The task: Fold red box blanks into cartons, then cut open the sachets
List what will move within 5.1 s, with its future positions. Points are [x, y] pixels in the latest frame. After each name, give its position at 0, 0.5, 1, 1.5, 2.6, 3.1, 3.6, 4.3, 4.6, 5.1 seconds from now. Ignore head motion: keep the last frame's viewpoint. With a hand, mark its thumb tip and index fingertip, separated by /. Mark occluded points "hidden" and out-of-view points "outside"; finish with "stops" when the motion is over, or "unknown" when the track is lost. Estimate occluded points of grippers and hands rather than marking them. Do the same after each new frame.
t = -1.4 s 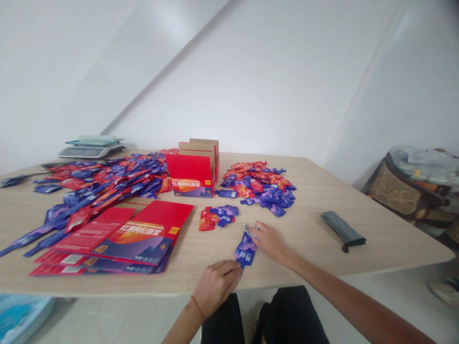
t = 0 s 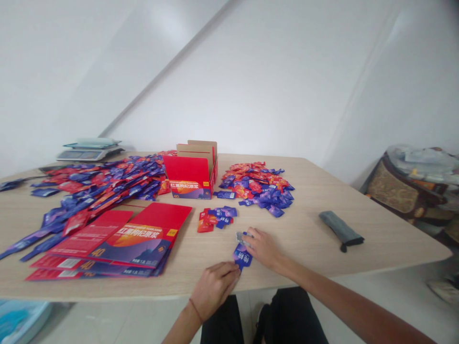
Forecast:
small grey utility knife: [243, 239] [249, 232] [272, 223] [304, 233] stops
purple sachet: [243, 253] [245, 251] [246, 250] [248, 247] [216, 202] stops
left hand: [238, 279]/[244, 274] [237, 279]/[244, 275] [237, 279]/[245, 275] [250, 258]/[244, 238] [219, 203]/[213, 200] [235, 223]/[239, 214] [254, 276]/[266, 259] [254, 284]/[262, 262] [245, 274]/[263, 262] [245, 271]/[263, 261]
right hand: [247, 246]/[242, 241] [251, 234]/[248, 234] [273, 222]/[269, 220] [306, 235]/[302, 231] stops

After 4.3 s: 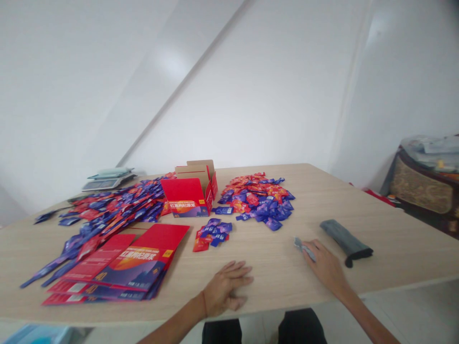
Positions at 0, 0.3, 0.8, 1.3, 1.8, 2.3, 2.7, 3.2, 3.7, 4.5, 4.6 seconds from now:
small grey utility knife: [304, 248] [304, 248] [304, 248] [304, 248] [303, 247] [304, 247] [303, 247] [303, 247] [305, 248] [269, 255] [256, 266]
purple sachet: [224, 210] [224, 210] [224, 210] [224, 210] [224, 210] [234, 207] [243, 205] [264, 270] [258, 275] [256, 276] [252, 279]
left hand: [245, 308]/[255, 282] [237, 296]/[256, 282] [237, 294]/[256, 282] [239, 291]/[255, 282] [237, 218]/[239, 214] unknown
right hand: [305, 251]/[302, 246] [305, 250]/[302, 246] [305, 250]/[302, 246] [305, 250]/[302, 245] [305, 249]/[302, 244] [305, 249]/[301, 244] [305, 249]/[301, 245] [306, 250]/[302, 245] [306, 250]/[303, 245] [271, 256]/[267, 252] [260, 268]/[254, 263]

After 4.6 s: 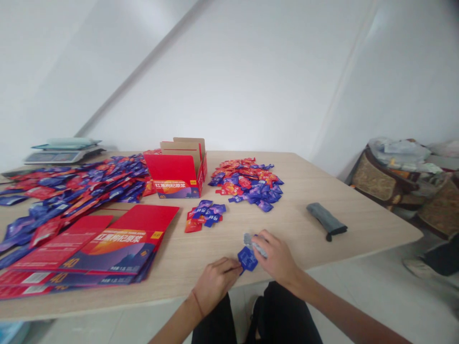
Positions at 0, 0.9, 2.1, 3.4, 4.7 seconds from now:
small grey utility knife: [253, 244] [257, 238] [244, 248] [277, 231] [273, 227]
left hand: [241, 275]/[247, 272] [240, 276]/[246, 272] [240, 276]/[248, 272] [246, 289]/[243, 281] [229, 279]/[233, 277]
right hand: [257, 246]/[251, 241] [261, 246]/[255, 242] [250, 259]/[244, 253] [278, 231]/[275, 228] [274, 230]/[270, 227]

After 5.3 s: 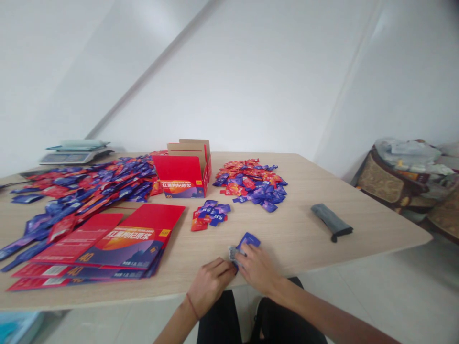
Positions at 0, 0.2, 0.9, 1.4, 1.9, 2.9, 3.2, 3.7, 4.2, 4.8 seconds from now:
small grey utility knife: [235, 254] [238, 251] [243, 238] [236, 250] [242, 241] [274, 226] stops
left hand: [234, 277]/[237, 276] [234, 276]/[238, 275] [234, 275]/[238, 274] [234, 276]/[238, 275] [234, 275]/[238, 275] [234, 275]/[239, 274] [234, 275]/[239, 273] [230, 269]/[239, 262] [228, 269]/[237, 258] [227, 271]/[238, 257]
right hand: [240, 264]/[236, 260] [243, 260]/[239, 257] [246, 246]/[241, 241] [240, 258]/[238, 257] [245, 247]/[243, 248] [277, 229]/[273, 224] stops

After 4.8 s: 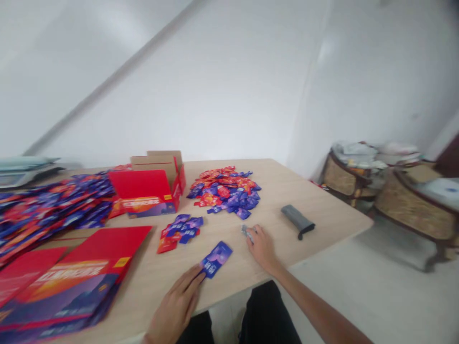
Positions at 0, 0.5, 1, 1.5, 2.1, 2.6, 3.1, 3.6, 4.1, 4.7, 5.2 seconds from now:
small grey utility knife: [247, 234] [242, 227] [245, 233] [244, 233] [244, 234] [244, 233] [245, 234] [245, 234] [245, 234] [230, 237] [213, 253]
purple sachet: [217, 259] [215, 259] [214, 259] [215, 259] [218, 259] [218, 258] [217, 258] [213, 256] [214, 264] [212, 267] [209, 273]
right hand: [249, 238]/[245, 232] [242, 237]/[242, 229] [249, 238]/[243, 231] [248, 238]/[244, 232] [249, 238]/[244, 232] [249, 238]/[244, 232] [249, 238]/[244, 232] [249, 238]/[244, 233] [249, 238]/[245, 233] [232, 238]/[227, 238] [215, 262]/[212, 263]

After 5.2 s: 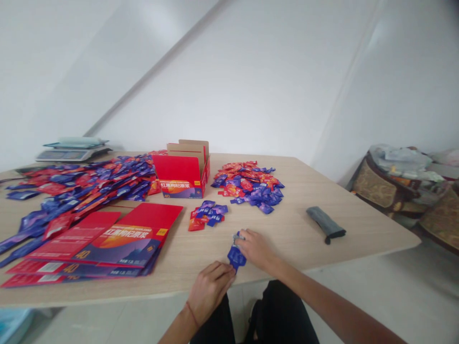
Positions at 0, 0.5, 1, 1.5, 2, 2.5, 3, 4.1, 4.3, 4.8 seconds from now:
small grey utility knife: [239, 238] [228, 255] [241, 232] [259, 216] [261, 219] [227, 251] [230, 235] [244, 221] [266, 221] [294, 228]
purple sachet: [237, 253] [238, 248] [239, 251] [236, 255] [228, 249] [227, 253] [227, 252] [229, 250] [229, 250] [232, 244]
left hand: [234, 278]/[240, 276] [233, 277]/[238, 279] [234, 279]/[240, 275] [236, 285]/[235, 285] [217, 261]/[216, 271] [223, 283]/[228, 278] [221, 282]/[228, 277] [221, 282]/[228, 277] [221, 283]/[228, 277] [237, 246]/[237, 236]
right hand: [241, 246]/[238, 247] [231, 263]/[230, 261] [243, 237]/[240, 237] [260, 216]/[255, 215] [262, 218]/[257, 217] [228, 254]/[224, 252] [231, 243]/[228, 242] [243, 222]/[238, 220] [266, 221]/[260, 219] [293, 228]/[290, 226]

